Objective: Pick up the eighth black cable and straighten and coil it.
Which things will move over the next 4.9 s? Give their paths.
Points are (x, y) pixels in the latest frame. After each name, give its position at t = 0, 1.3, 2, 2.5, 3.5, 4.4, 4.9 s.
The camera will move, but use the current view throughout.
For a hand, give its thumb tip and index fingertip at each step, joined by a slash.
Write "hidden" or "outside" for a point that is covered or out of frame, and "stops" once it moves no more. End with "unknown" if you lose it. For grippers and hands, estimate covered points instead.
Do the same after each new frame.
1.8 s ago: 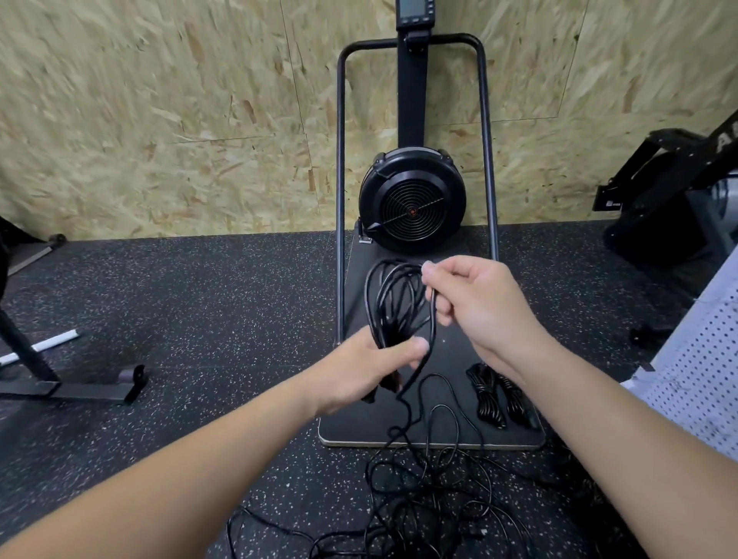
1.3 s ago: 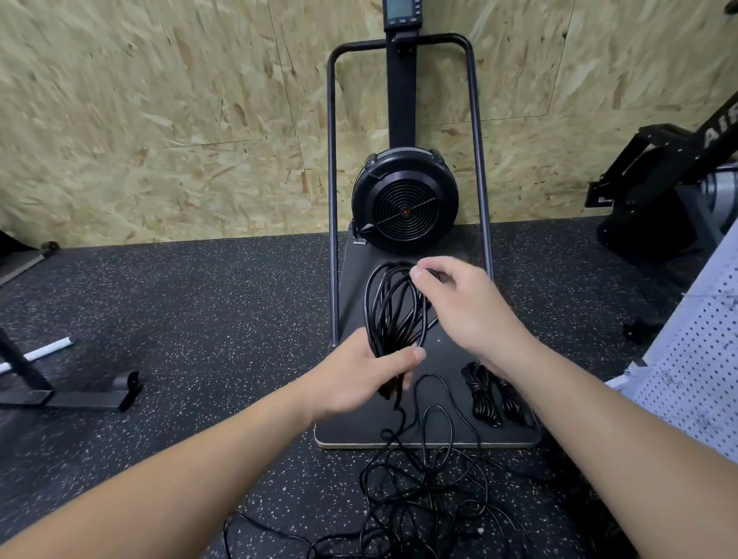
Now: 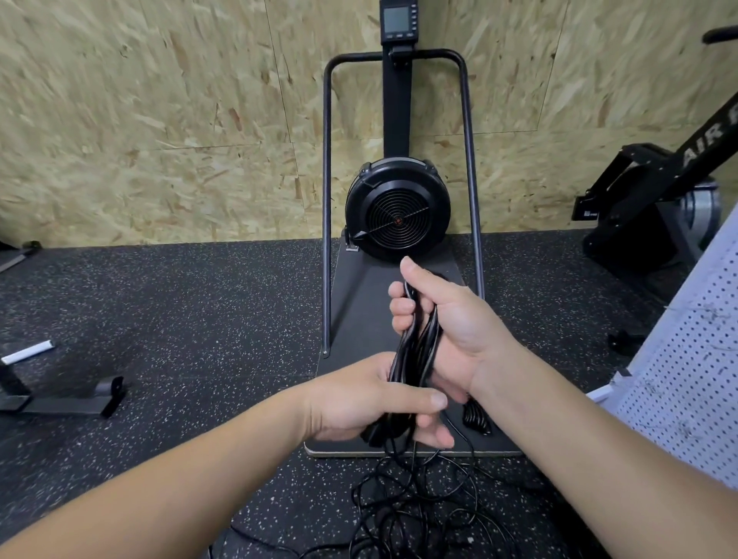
black cable: (413, 357) (319, 303) (364, 326) (365, 324) (351, 300) (320, 297) (369, 347)
left hand: (440, 403)/(453, 405) (341, 304)/(339, 325) (386, 341)/(374, 352) (396, 333)/(375, 356) (376, 308)/(385, 335) (345, 300)/(345, 312) (397, 374)/(393, 371)
right hand: (400, 264)/(410, 288) (379, 391)/(381, 388) (405, 371)/(407, 362) (419, 286)/(404, 297) (380, 396)/(377, 393) (399, 393)/(408, 402) (384, 327)/(381, 320)

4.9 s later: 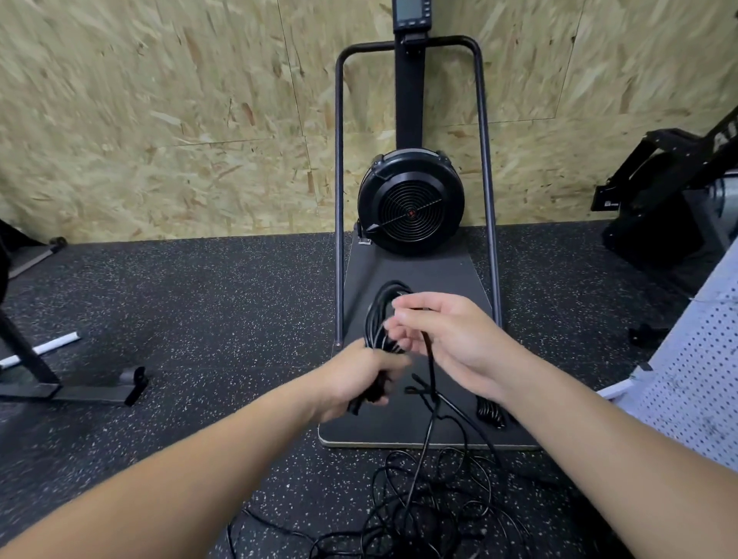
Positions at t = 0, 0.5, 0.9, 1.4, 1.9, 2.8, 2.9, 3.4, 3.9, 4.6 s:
black cable: (382, 338) (361, 312) (394, 332) (391, 337) (367, 313) (353, 308) (352, 306) (378, 321) (349, 304) (316, 294)
left hand: (410, 365)/(405, 362) (387, 327)/(387, 333) (429, 347)/(421, 363) (426, 362)/(411, 374) (398, 325)/(390, 341) (387, 317)/(376, 325) (385, 314)/(378, 322) (408, 341)/(400, 354) (388, 309)/(381, 321) (347, 290)/(349, 299)
right hand: (397, 318)/(393, 310) (408, 328)/(408, 335) (432, 292)/(423, 304) (407, 300)/(410, 308) (399, 339)/(402, 347) (393, 402)/(396, 367) (400, 398)/(397, 371) (446, 327)/(431, 331) (398, 341)/(393, 351) (395, 355)/(399, 365)

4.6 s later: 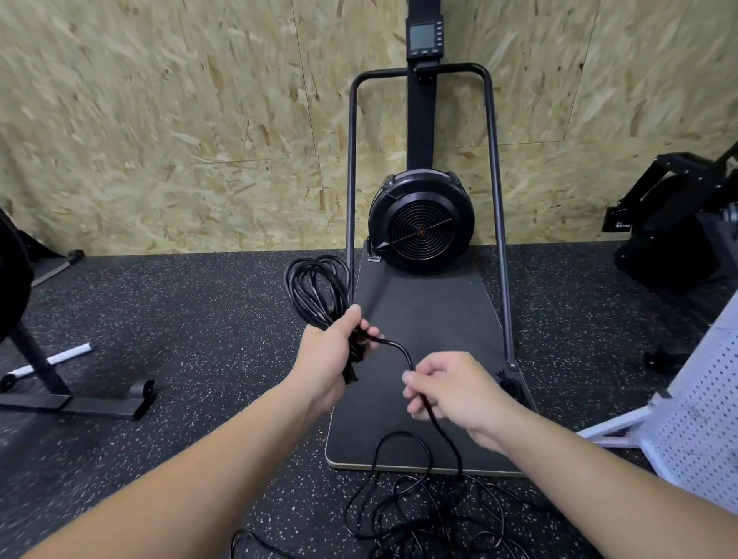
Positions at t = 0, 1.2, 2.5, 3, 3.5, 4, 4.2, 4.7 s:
black cable: (330, 313) (389, 342) (372, 324) (322, 298) (384, 336) (362, 322) (376, 337) (386, 329)
left hand: (361, 310)/(363, 319) (418, 365)/(416, 368) (410, 333)/(407, 349) (357, 302)/(355, 317) (418, 358)/(409, 363) (395, 323)/(385, 336) (413, 356)/(399, 365) (419, 345)/(416, 355)
right hand: (408, 377)/(412, 387) (416, 334)/(417, 303) (410, 405)/(393, 389) (393, 404)/(409, 416) (412, 328)/(415, 344) (417, 358)/(422, 371) (428, 313)/(426, 327) (445, 322)/(440, 310)

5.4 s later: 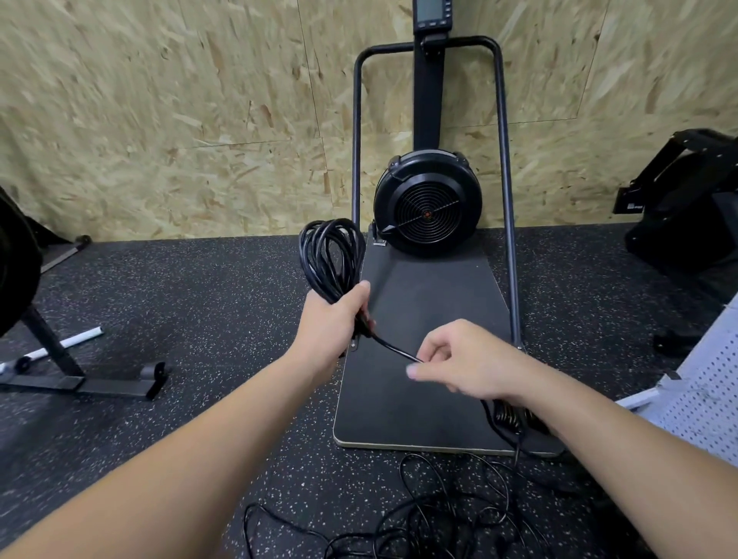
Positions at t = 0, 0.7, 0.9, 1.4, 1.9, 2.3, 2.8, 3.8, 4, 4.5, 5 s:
black cable: (338, 282) (384, 307) (357, 289) (408, 327) (394, 323) (385, 329) (417, 351) (440, 347) (445, 368) (445, 347) (450, 345)
left hand: (366, 289)/(362, 312) (405, 340)/(405, 331) (384, 316)/(384, 309) (442, 352)/(444, 348) (418, 345)/(409, 353) (410, 355)/(390, 359) (424, 392)/(416, 399) (466, 369)/(483, 390) (477, 420)/(485, 425) (494, 397)/(469, 349) (464, 396)/(474, 382)
right hand: (409, 368)/(425, 374) (427, 338)/(432, 321) (437, 353)/(442, 347) (438, 298)/(440, 300) (444, 291)/(437, 303) (446, 328)/(453, 343) (428, 342)/(422, 334) (439, 300)/(448, 309) (432, 293)/(440, 317) (418, 282)/(428, 305) (454, 265)/(444, 285)

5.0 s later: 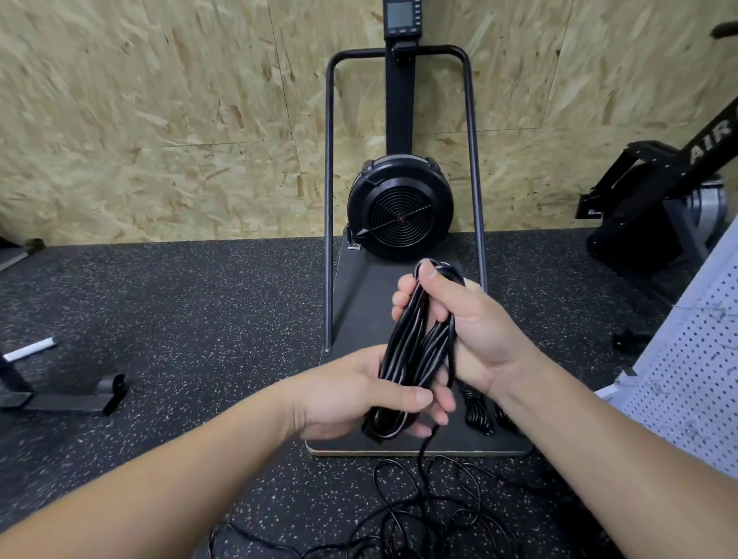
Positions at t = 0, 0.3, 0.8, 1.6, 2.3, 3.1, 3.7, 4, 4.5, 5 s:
black cable: (415, 349) (421, 348) (384, 340) (394, 354) (359, 367) (419, 399) (350, 334) (357, 374) (418, 424) (386, 363)
left hand: (429, 401)/(439, 386) (440, 387)/(429, 395) (391, 365)/(375, 383) (383, 390)/(377, 383) (337, 368)/(328, 358) (398, 416)/(393, 342) (348, 356)/(318, 337) (346, 382)/(334, 362) (396, 431)/(382, 403) (389, 390)/(383, 354)
right hand: (418, 270)/(408, 290) (429, 266)/(418, 291) (419, 345)/(418, 334) (428, 365)/(436, 381) (366, 406)/(364, 422) (405, 361)/(434, 374) (408, 366)/(429, 399) (359, 396)/(387, 413) (413, 361)/(441, 365) (437, 380)/(439, 396)

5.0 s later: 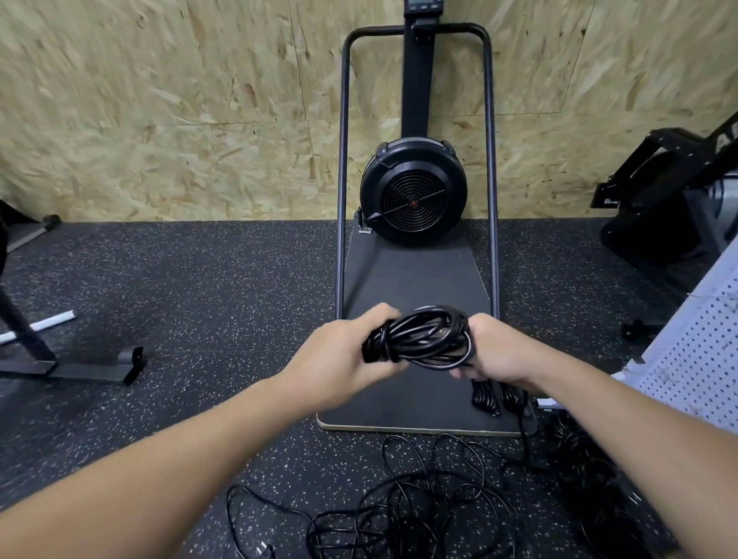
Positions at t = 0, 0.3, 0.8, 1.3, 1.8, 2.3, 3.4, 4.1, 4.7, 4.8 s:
black cable: (404, 339) (365, 310) (424, 377) (440, 388) (366, 325) (424, 385) (399, 307) (434, 372) (426, 326) (417, 314)
left hand: (407, 363)/(401, 329) (376, 338)/(361, 312) (431, 405)/(394, 362) (434, 407)/(438, 347) (366, 344)/(341, 321) (425, 403)/(391, 372) (399, 330)/(379, 293) (436, 396)/(402, 358) (428, 351)/(409, 320) (422, 339)/(401, 315)
right hand: (451, 357)/(453, 372) (421, 365)/(420, 389) (422, 326)/(434, 342) (453, 339)/(455, 334) (407, 378)/(434, 397) (427, 317)/(439, 335) (440, 349)/(452, 364) (441, 319)/(443, 334) (446, 323)/(429, 310) (441, 323)/(426, 318)

